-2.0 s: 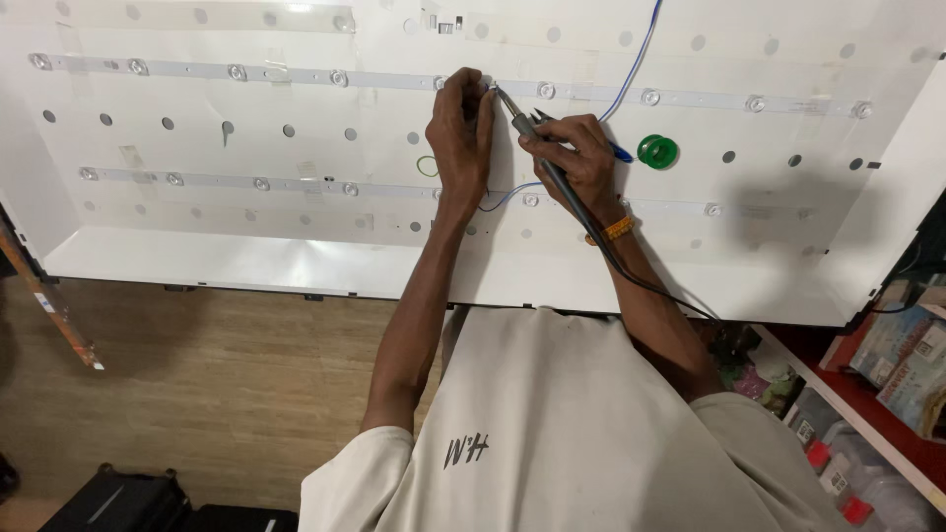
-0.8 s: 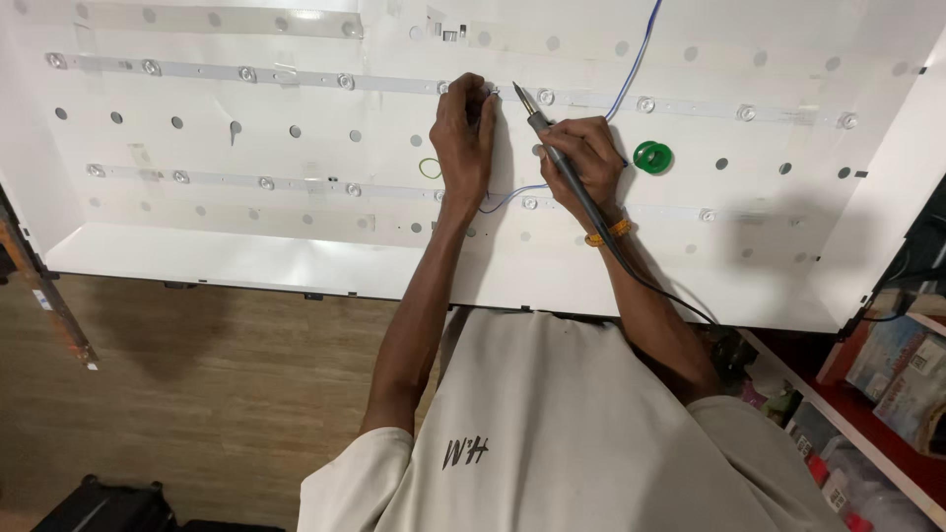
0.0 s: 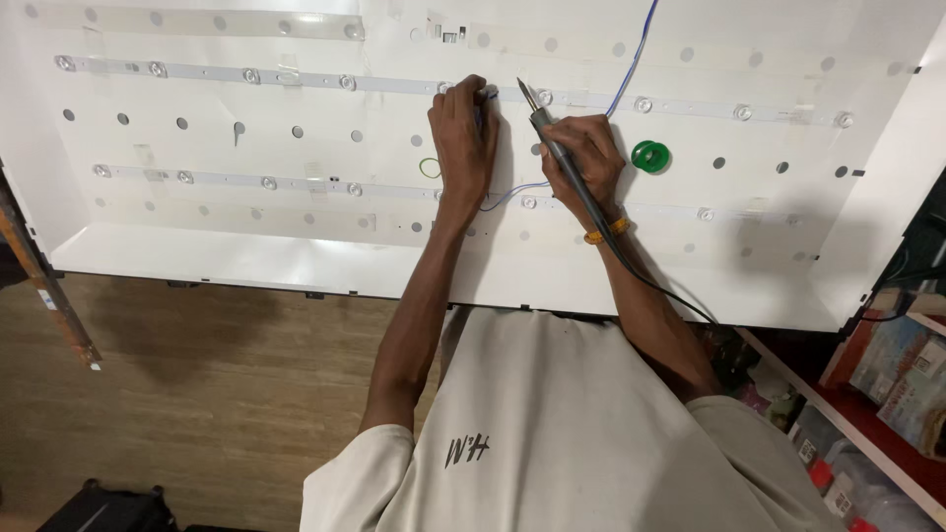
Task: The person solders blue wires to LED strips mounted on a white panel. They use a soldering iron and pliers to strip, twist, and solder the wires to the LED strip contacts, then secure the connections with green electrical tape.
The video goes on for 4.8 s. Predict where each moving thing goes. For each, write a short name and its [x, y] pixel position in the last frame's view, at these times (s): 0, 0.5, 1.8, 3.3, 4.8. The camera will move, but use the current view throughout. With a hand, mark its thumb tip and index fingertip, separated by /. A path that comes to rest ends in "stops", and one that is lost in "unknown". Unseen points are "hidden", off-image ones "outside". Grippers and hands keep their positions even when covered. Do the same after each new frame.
left hand: [490, 111]/[480, 79] [486, 135]/[488, 110] [494, 128]/[493, 104] [481, 107]/[478, 98] [473, 135]/[478, 93]

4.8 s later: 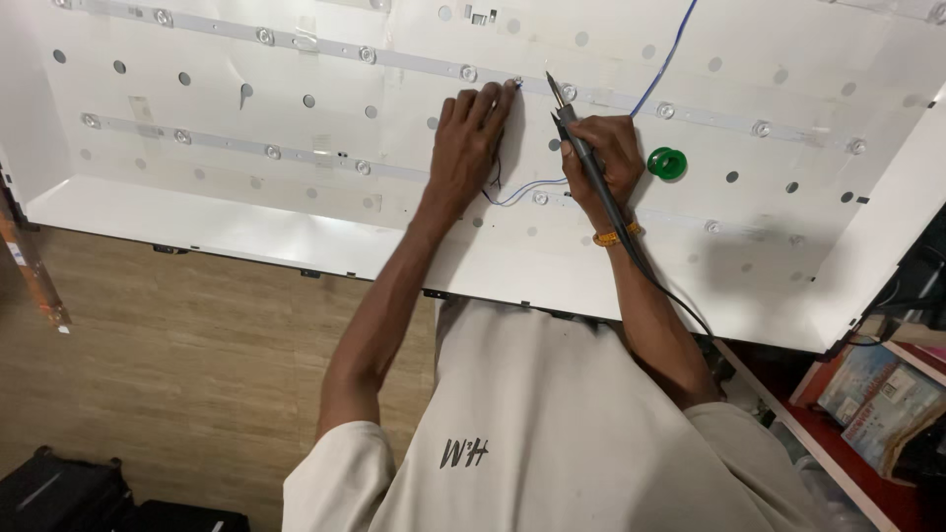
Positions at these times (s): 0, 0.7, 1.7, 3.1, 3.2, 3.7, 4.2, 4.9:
grey soldering iron: [582, 152] [585, 151] [585, 146] [584, 148] [582, 150] [568, 152] stops
left hand: [494, 122]/[507, 79] [519, 92]/[510, 85] [500, 100]/[495, 88] [511, 95]/[506, 79] [510, 92]/[506, 80] stops
right hand: [566, 140]/[571, 129] [566, 139]/[575, 128] [568, 138]/[575, 125] [566, 138]/[574, 125] [565, 139]/[571, 126] [553, 140]/[560, 134] [542, 139]/[551, 131] [541, 138]/[545, 133]

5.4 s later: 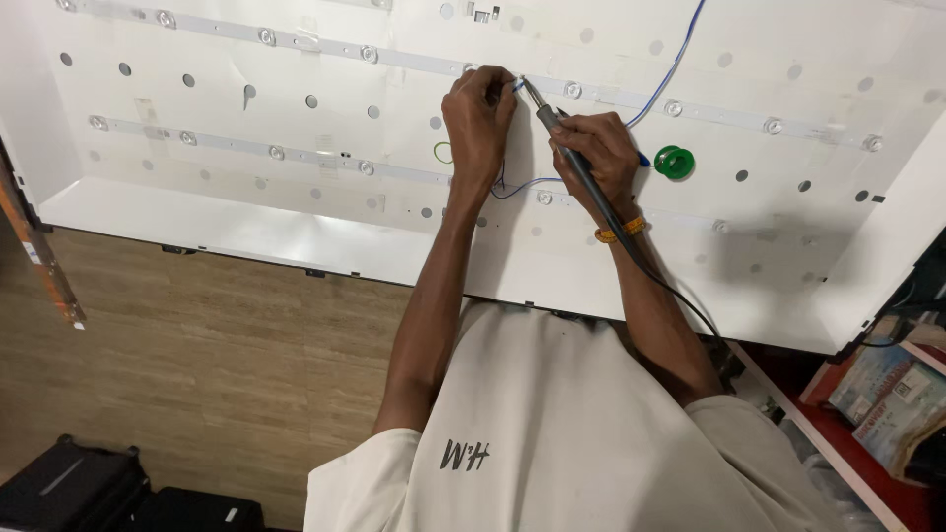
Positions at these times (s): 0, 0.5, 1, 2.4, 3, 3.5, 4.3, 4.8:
grey soldering iron: [569, 152] [567, 152] [566, 151] [584, 151] [746, 224] [857, 336] outside hidden
long blue and white wire: [647, 108] [649, 109] [649, 107] [651, 101] [678, 136] stops
left hand: [512, 86]/[508, 80] [512, 88]/[510, 80] [511, 89]/[509, 79] [515, 83]/[500, 62] [507, 88]/[511, 71] [567, 220]/[570, 190] [528, 202]/[534, 186] [519, 182]/[526, 168]
right hand: [551, 139]/[556, 135] [547, 138]/[551, 134] [549, 138]/[551, 132] [566, 135]/[571, 127] [734, 209]/[753, 200] [869, 329]/[871, 325] outside outside

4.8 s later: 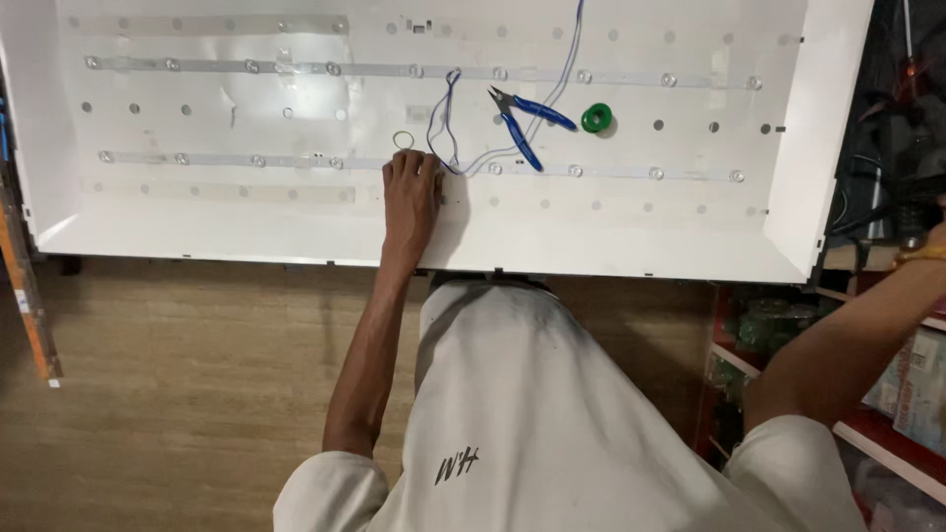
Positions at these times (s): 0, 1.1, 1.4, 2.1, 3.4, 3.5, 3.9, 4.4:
long blue and white wire: [563, 84] [575, 123] [541, 55] outside outside outside outside outside
left hand: [434, 177]/[435, 162] [433, 188]/[437, 168] [469, 111]/[470, 91] [416, 21]/[420, 33] [448, 110]/[446, 83] stops
right hand: [916, 169]/[911, 174] [507, 190]/[510, 184] [534, 72]/[539, 65] outside [466, 68]/[470, 67] [465, 70]/[470, 68] [471, 19]/[474, 10] outside

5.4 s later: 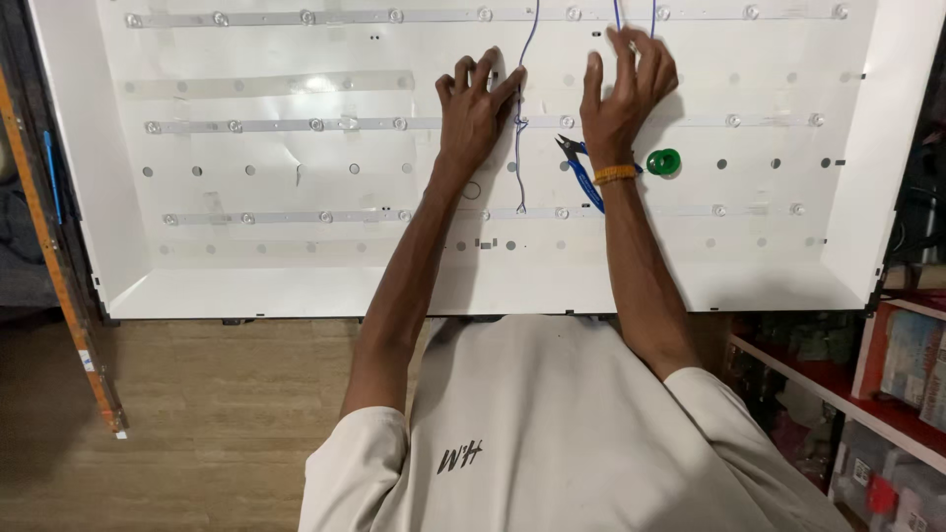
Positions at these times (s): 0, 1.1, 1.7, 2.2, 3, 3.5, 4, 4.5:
long blue and white wire: [616, 15] outside outside outside outside outside outside outside
left hand: [516, 95]/[520, 70] [509, 101]/[518, 70] [512, 102]/[518, 72] [523, 65]/[515, 25] [496, 67]/[520, 24] [506, 62]/[521, 22] [510, 60]/[520, 22] [510, 56]/[521, 16]
right hand: [589, 53]/[606, 34] [523, 18]/[521, 8] [522, 3]/outside [521, 11]/[523, 4] [524, 11]/[528, 8] [523, 9]/[529, 6] outside outside

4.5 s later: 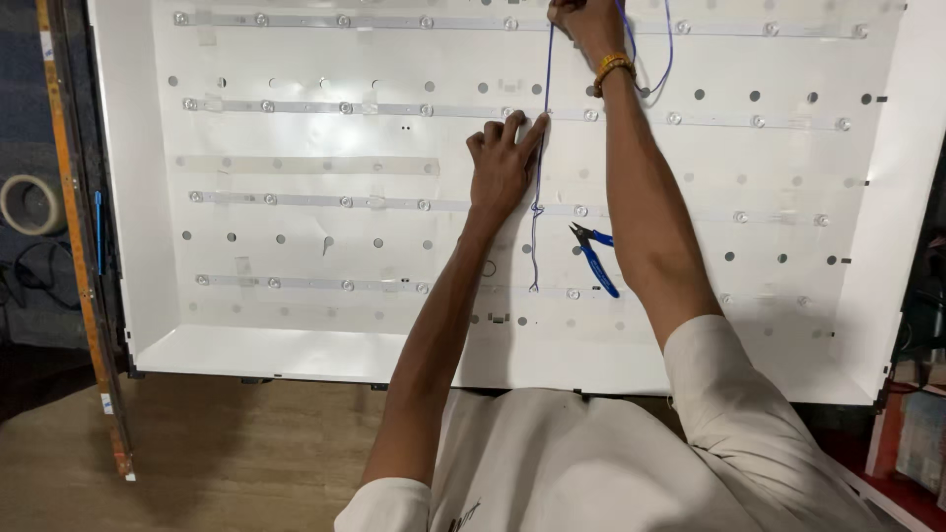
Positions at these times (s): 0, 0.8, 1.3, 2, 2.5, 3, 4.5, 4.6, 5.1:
long blue and white wire: [622, 18] [618, 17] [624, 28] [625, 28] [625, 29] [624, 32] [623, 31] [623, 28] [591, 36]
right hand: [564, 12]/[567, 20] [547, 16]/[555, 16] [548, 16]/[564, 26] [551, 18]/[568, 30] [551, 15]/[562, 30] [547, 15]/[558, 29] [547, 12]/[562, 29] [545, 11]/[562, 28] [549, 40]/[568, 23]

